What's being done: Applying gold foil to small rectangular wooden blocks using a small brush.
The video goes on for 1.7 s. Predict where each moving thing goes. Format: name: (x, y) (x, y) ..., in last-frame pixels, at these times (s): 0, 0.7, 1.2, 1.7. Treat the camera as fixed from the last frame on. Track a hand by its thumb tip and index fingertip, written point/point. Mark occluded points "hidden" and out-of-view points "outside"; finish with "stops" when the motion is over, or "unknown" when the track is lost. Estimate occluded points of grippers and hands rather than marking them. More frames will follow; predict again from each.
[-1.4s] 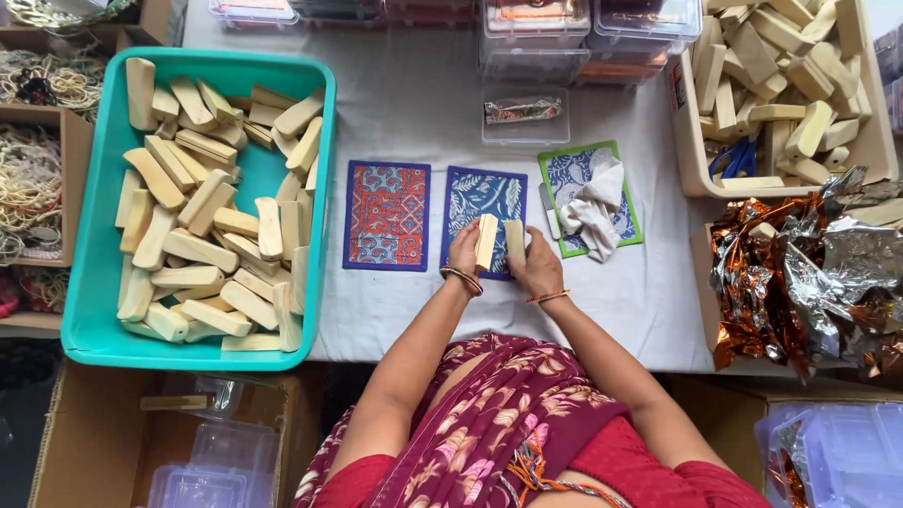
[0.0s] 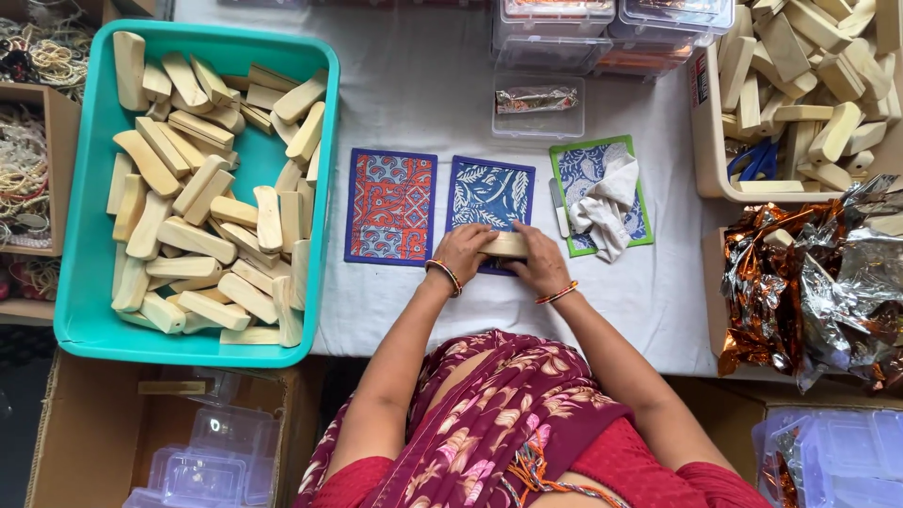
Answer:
small pale wooden block: (502, 247) (499, 234) (519, 235) (518, 233)
small pale wooden block: (504, 240) (499, 225) (521, 226) (519, 223)
crumpled silver foil sheet: (854, 289) (854, 289) (854, 289) (902, 276)
left hand: (484, 256)/(495, 232) (480, 242)/(490, 222) (497, 242)/(506, 223) (496, 240)/(504, 220)
right hand: (510, 264)/(512, 220) (517, 247)/(512, 224) (778, 247)/(841, 245) (821, 272)/(838, 274)

